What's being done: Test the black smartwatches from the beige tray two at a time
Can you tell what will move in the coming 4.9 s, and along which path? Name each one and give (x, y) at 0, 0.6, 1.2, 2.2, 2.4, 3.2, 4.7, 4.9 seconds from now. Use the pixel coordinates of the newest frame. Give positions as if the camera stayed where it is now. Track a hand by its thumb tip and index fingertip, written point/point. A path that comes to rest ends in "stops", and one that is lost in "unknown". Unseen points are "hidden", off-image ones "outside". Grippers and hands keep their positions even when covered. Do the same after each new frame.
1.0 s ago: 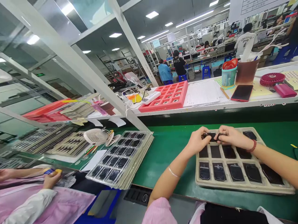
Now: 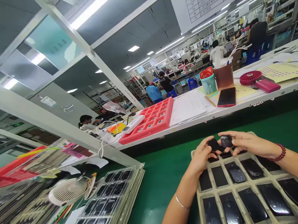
black smartwatch: (213, 145) (216, 150) (213, 148) (217, 151) (218, 151) (216, 149) (217, 152) (217, 152)
black smartwatch: (226, 141) (233, 149) (234, 148) (233, 146) (233, 147) (235, 146) (233, 147) (233, 147)
left hand: (214, 146)/(214, 138) (216, 145)/(218, 144) (220, 149)/(218, 140) (222, 151)/(221, 146) (223, 152)/(222, 146) (218, 154)/(218, 143) (223, 153)/(222, 147) (223, 153)/(223, 148)
right hand: (228, 143)/(217, 136) (227, 145)/(222, 149) (229, 151)/(224, 147) (229, 149)/(223, 147) (229, 150)/(223, 148) (231, 154)/(225, 149) (231, 151)/(222, 146) (230, 151)/(222, 147)

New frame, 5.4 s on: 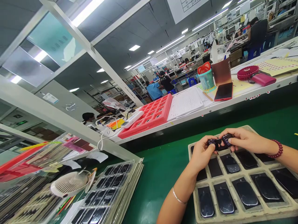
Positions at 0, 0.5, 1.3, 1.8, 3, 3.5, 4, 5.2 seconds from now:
left hand: (219, 145)/(219, 140) (218, 147)/(217, 138) (217, 148)/(214, 136) (216, 147)/(214, 137) (214, 150)/(213, 134) (214, 150)/(214, 133) (217, 144)/(214, 134) (217, 147)/(213, 135)
right hand: (225, 143)/(218, 140) (226, 144)/(217, 137) (227, 145)/(217, 137) (226, 145)/(217, 138) (226, 145)/(216, 137) (226, 140)/(217, 133) (224, 142)/(218, 136) (225, 147)/(215, 139)

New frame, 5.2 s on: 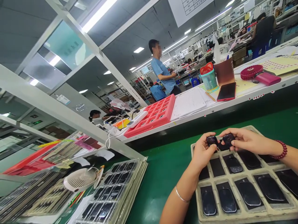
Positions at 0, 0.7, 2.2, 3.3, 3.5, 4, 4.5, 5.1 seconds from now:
black smartwatch: (212, 141) (212, 144) (212, 141) (211, 140) (211, 140) (210, 141) (211, 141) (208, 133)
black smartwatch: (229, 139) (230, 141) (232, 137) (230, 137) (230, 138) (229, 139) (229, 138) (229, 127)
left hand: (219, 147)/(215, 135) (220, 143)/(218, 141) (220, 146)/(216, 134) (220, 146)/(214, 133) (219, 147)/(214, 132) (218, 144)/(214, 134) (218, 147)/(214, 133) (207, 135)/(211, 131)
right hand: (227, 147)/(217, 138) (227, 143)/(220, 142) (229, 145)/(222, 136) (229, 145)/(220, 136) (229, 146)/(221, 138) (229, 146)/(219, 138) (230, 146)/(218, 136) (232, 128)/(222, 126)

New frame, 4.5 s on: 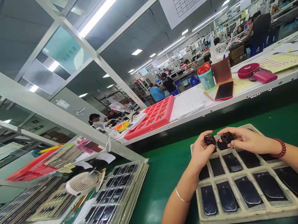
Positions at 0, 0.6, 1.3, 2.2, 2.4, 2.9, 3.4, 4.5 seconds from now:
black smartwatch: (210, 141) (207, 133) (211, 138) (214, 141) stops
black smartwatch: (227, 138) (227, 127) (229, 133) (231, 136) stops
left hand: (217, 147)/(213, 133) (206, 135)/(210, 130) (219, 145)/(213, 131) (220, 146)/(218, 135) (221, 148)/(218, 136) (220, 147)/(217, 135) (221, 147)/(218, 137) (218, 149)/(215, 135)
right hand: (229, 145)/(216, 136) (230, 127)/(221, 125) (227, 143)/(220, 130) (227, 144)/(220, 137) (227, 144)/(221, 138) (228, 146)/(219, 138) (227, 145)/(220, 140) (227, 144)/(222, 140)

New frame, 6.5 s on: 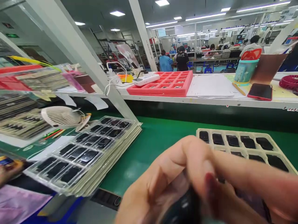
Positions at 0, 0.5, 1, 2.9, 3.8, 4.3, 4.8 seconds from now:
black smartwatch: hidden hidden hidden (247, 142) (234, 137) (239, 136) (244, 140)
black smartwatch: hidden (241, 209) hidden (260, 139) (255, 141) (253, 137) (251, 141)

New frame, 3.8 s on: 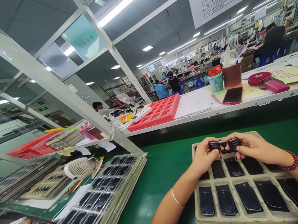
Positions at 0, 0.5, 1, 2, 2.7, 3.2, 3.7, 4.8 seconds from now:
black smartwatch: (214, 146) (217, 145) (220, 147) (216, 144) (203, 171) (202, 167) stops
black smartwatch: (235, 144) (233, 140) (233, 145) (232, 140) (218, 167) (219, 169) stops
black smartwatch: (234, 167) (234, 167) (234, 167) (234, 167) (234, 167) (236, 166) (221, 141) (229, 145)
black smartwatch: (252, 166) (252, 166) (252, 166) (252, 166) (253, 166) (253, 166) (241, 141) (245, 142)
left hand: (224, 152)/(219, 142) (221, 148)/(216, 132) (224, 153)/(220, 137) (221, 149)/(217, 139) (203, 163)/(204, 163) (240, 170)/(236, 165) (228, 141)/(225, 135) (234, 148)/(233, 140)
right hand: (231, 151)/(223, 145) (234, 141)/(223, 134) (234, 148)/(223, 139) (232, 147)/(222, 137) (216, 160)/(216, 162) (258, 166)/(257, 163) (242, 141)/(233, 133) (243, 143)/(234, 140)

